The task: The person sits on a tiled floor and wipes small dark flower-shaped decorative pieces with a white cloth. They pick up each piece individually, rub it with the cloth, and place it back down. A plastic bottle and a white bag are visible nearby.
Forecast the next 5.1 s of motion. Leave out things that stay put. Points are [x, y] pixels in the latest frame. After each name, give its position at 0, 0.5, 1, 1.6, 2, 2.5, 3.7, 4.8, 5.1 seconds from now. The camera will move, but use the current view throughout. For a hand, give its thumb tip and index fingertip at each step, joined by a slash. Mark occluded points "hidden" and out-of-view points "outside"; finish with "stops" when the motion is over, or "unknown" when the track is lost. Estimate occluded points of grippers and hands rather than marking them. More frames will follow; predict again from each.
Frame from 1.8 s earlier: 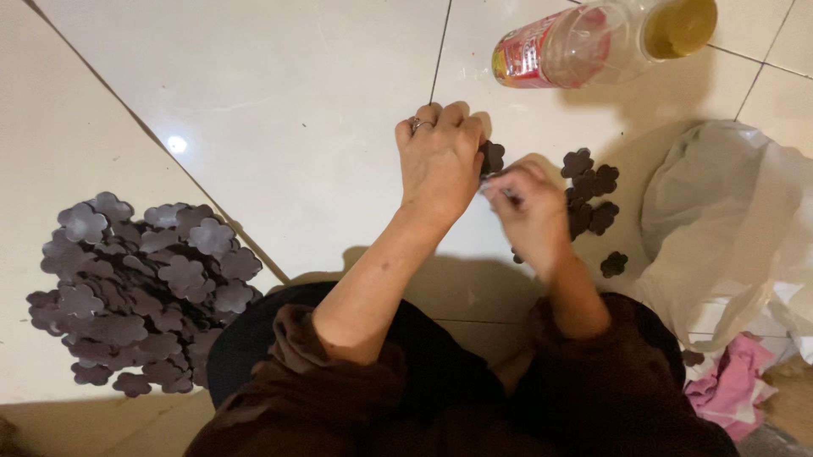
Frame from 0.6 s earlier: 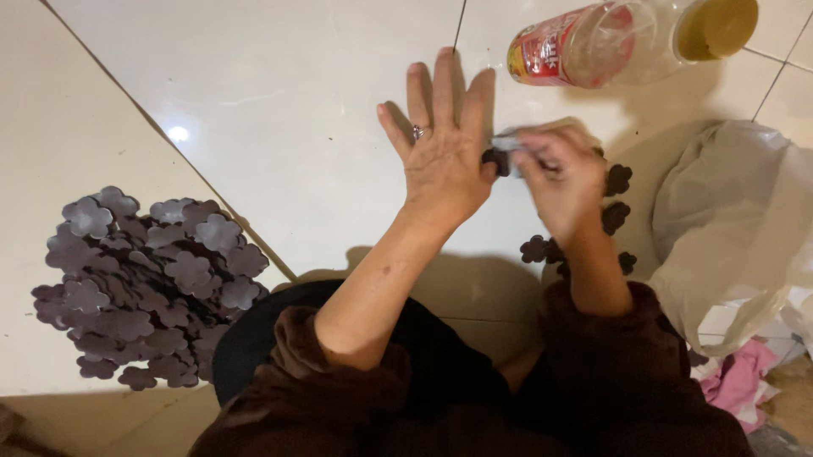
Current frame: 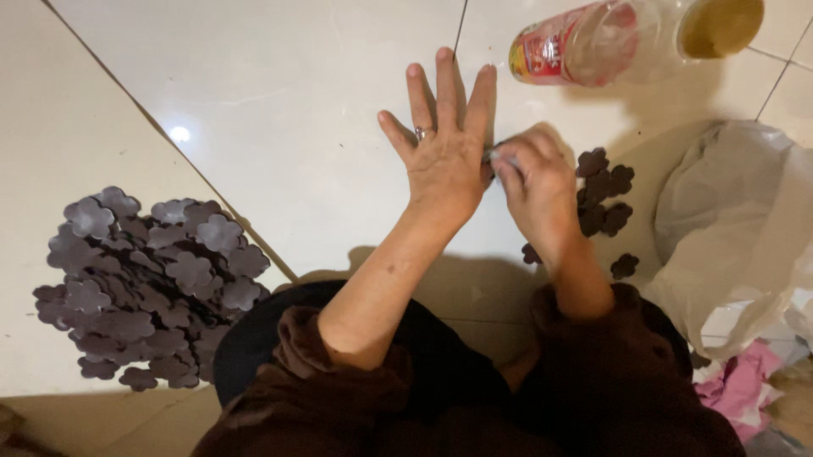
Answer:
small white cloth: [493, 155] [497, 143] [498, 139] [499, 136] [495, 160] [496, 154] [503, 141] [533, 159] [519, 155]
left hand: [485, 168]/[487, 71] [483, 170]/[485, 68] [483, 163]/[486, 60] [485, 167]/[487, 64] [479, 165]/[491, 61] [480, 164]/[490, 62] [484, 167]/[491, 70] [470, 154]/[486, 65] [477, 141]/[477, 55]
right hand: [497, 160]/[502, 154] [502, 141]/[506, 134] [494, 160]/[497, 151] [506, 145]/[515, 139] [504, 171]/[515, 171] [505, 159]/[515, 160] [514, 160]/[524, 155] [553, 161]/[536, 151] [513, 162]/[523, 142]

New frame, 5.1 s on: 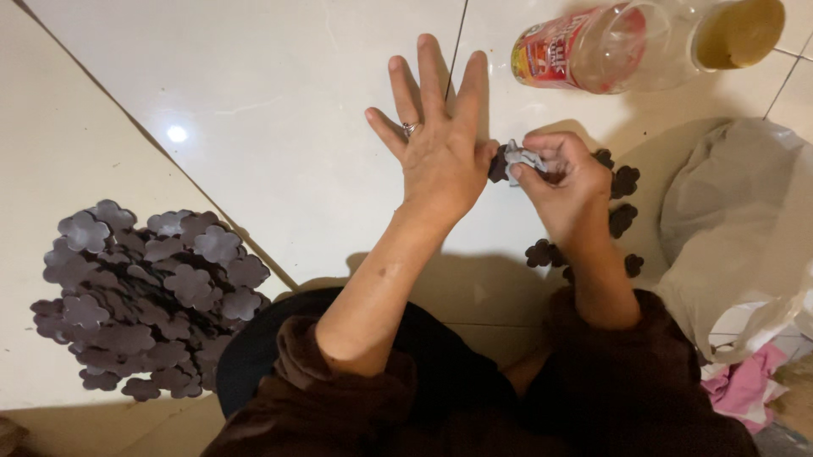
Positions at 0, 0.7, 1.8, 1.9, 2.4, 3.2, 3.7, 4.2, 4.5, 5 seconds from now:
small white cloth: [522, 160] [507, 162] [505, 160] [509, 153] [495, 150] [503, 146] [592, 150] [639, 320] [652, 362] [657, 422]
dark flower-shaped piece: [500, 164] [494, 165] [497, 168] [497, 164] [496, 159] [496, 167] [508, 167] [503, 246] [368, 342] hidden
left hand: [479, 146]/[479, 59] [469, 158]/[483, 62] [477, 167]/[486, 61] [484, 173]/[483, 64] [478, 169]/[491, 68] [479, 172]/[495, 68] [495, 179]/[518, 101] [507, 243]/[516, 234] [397, 341]/[370, 318] outside
right hand: [516, 168]/[526, 146] [506, 168]/[509, 155] [506, 161]/[506, 144] [513, 159]/[510, 138] [495, 161]/[499, 147] [505, 153]/[512, 143] [597, 156]/[602, 159] [644, 329]/[653, 330] [657, 361]/[655, 357] [661, 419]/[663, 409]

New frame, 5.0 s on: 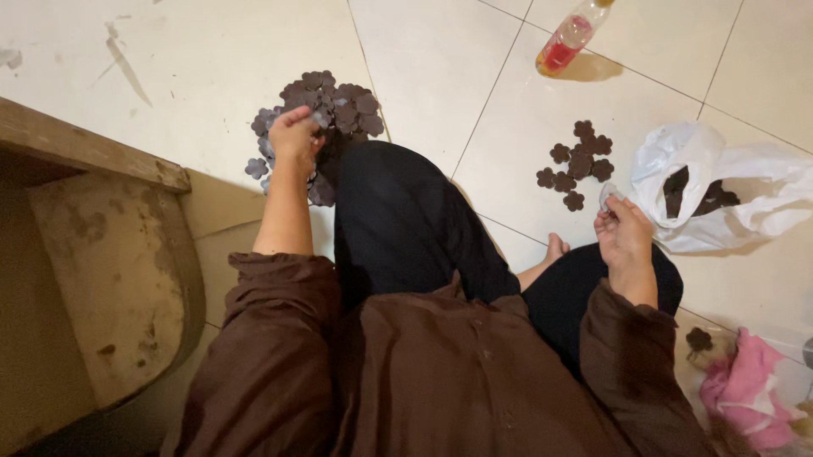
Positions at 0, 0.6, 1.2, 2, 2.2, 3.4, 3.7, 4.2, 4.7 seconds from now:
small white cloth: [608, 197] [598, 188] [594, 181] [567, 129] [562, 116] [546, 115] [548, 112] [552, 102] [548, 108]
left hand: [321, 108]/[312, 90] [362, 92]/[358, 69] [364, 94]/[377, 75] [525, 95]/[520, 95] [535, 98]/[533, 97] [532, 101]/[532, 95] [531, 100]/[531, 95] [534, 94]/[537, 90] [534, 94]/[536, 89]
right hand: [608, 186]/[610, 185] [599, 177]/[602, 177] [593, 173]/[592, 173] [567, 128]/[567, 127] [563, 117]/[561, 115] [544, 122]/[547, 117] [548, 115]/[553, 113] [555, 107]/[559, 99] [550, 113]/[554, 108]

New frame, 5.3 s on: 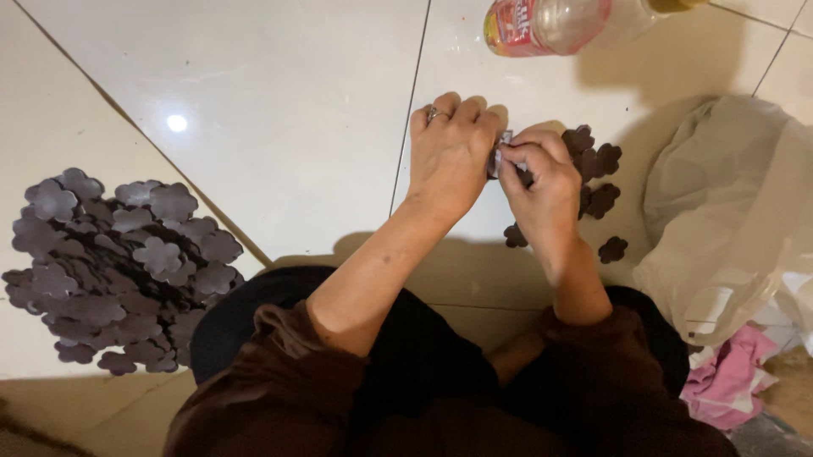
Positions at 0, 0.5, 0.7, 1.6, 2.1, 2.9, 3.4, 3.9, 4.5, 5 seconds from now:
small white cloth: [504, 152] [503, 149] [504, 156] [499, 157] [497, 156] [492, 174] [506, 157] [504, 160] [504, 159] [528, 162]
left hand: [487, 144]/[492, 133] [485, 142]/[491, 132] [485, 139]/[490, 133] [471, 161]/[472, 83] [478, 162]/[474, 87] [460, 153]/[474, 85] [459, 155]/[476, 87] [460, 157]/[476, 87] [459, 156]/[477, 85] [463, 154]/[481, 82]
right hand: [503, 157]/[508, 151] [502, 159]/[507, 150] [503, 165]/[507, 155] [499, 160]/[507, 153] [494, 158]/[495, 148] [491, 175]/[499, 167] [505, 160]/[510, 156] [505, 160]/[506, 151] [508, 158]/[510, 146] [528, 165]/[518, 150]

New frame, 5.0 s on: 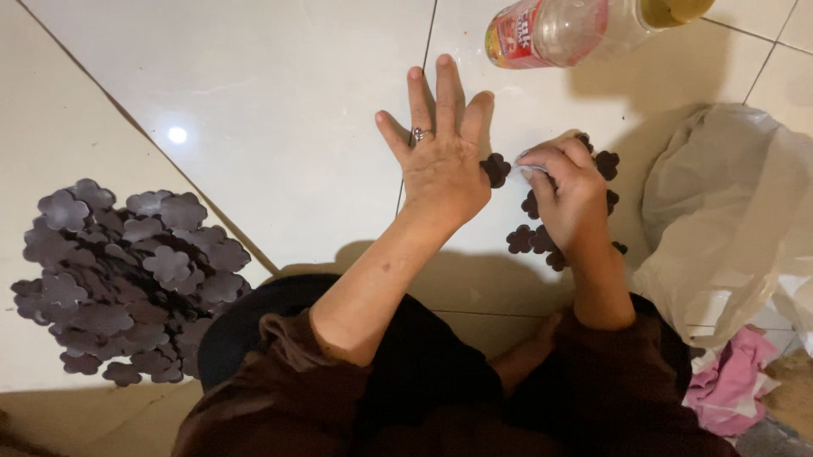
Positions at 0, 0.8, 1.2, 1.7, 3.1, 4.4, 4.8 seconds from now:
small white cloth: [530, 170] [510, 165] [562, 150] [557, 152] [506, 176] [604, 152] [601, 152]
dark flower-shaped piece: [494, 170] [493, 170] [498, 177] [493, 178] [497, 168] [504, 179] [335, 85]
left hand: [466, 163]/[482, 94] [477, 167]/[493, 103] [485, 162]/[502, 170] [483, 167]/[497, 158] [481, 146]/[490, 138] [487, 162]/[497, 163] [316, 90]/[321, 54]
right hand: [529, 173]/[520, 158] [514, 173]/[505, 160] [560, 158]/[563, 149] [557, 155]/[561, 146] [507, 178]/[511, 169] [606, 155]/[616, 148] [602, 152]/[613, 149]

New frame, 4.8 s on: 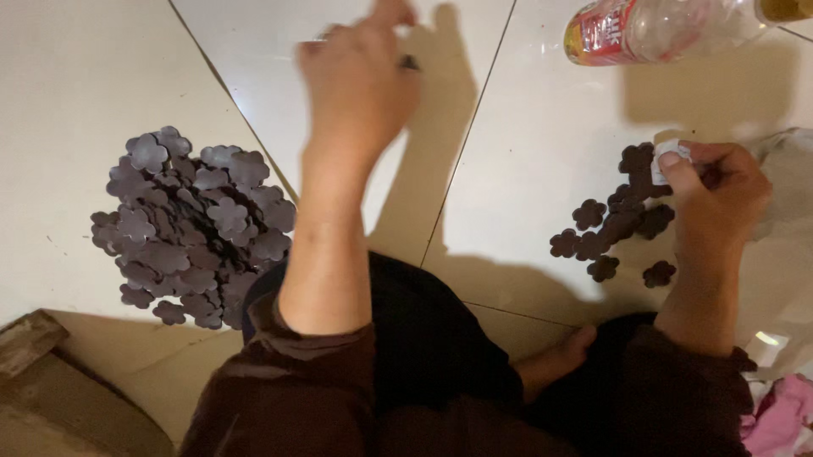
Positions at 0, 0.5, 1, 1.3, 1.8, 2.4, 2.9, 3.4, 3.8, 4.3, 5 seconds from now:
small white cloth: [668, 161] [679, 158] [638, 192] [655, 182] [600, 162] [586, 157] [576, 154] [580, 151] [574, 181] [576, 298] [496, 350]
dark flower-shaped piece: [408, 63] [307, 169] stops
dark flower-shaped piece: hidden hidden hidden hidden [569, 160] [567, 159] [563, 159] [564, 161] [568, 172] [514, 315] [488, 323]
left hand: [396, 63]/[407, 29] [313, 70]/[305, 107] [501, 105]/[488, 96] [551, 164]/[562, 119] [558, 160]/[562, 136] [550, 154]/[558, 143] [548, 153]/[558, 138] [551, 158]/[571, 122] [551, 174]/[573, 156] [515, 319]/[504, 312] [470, 358]/[487, 323]
right hand: [669, 162]/[682, 160] [682, 162]/[692, 155] [640, 188]/[653, 181] [659, 181]/[667, 175] [599, 164]/[602, 156] [579, 160]/[587, 154] [578, 156]/[584, 148] [577, 149]/[586, 144] [573, 186]/[578, 185] [575, 296]/[573, 295] [495, 344]/[499, 337]

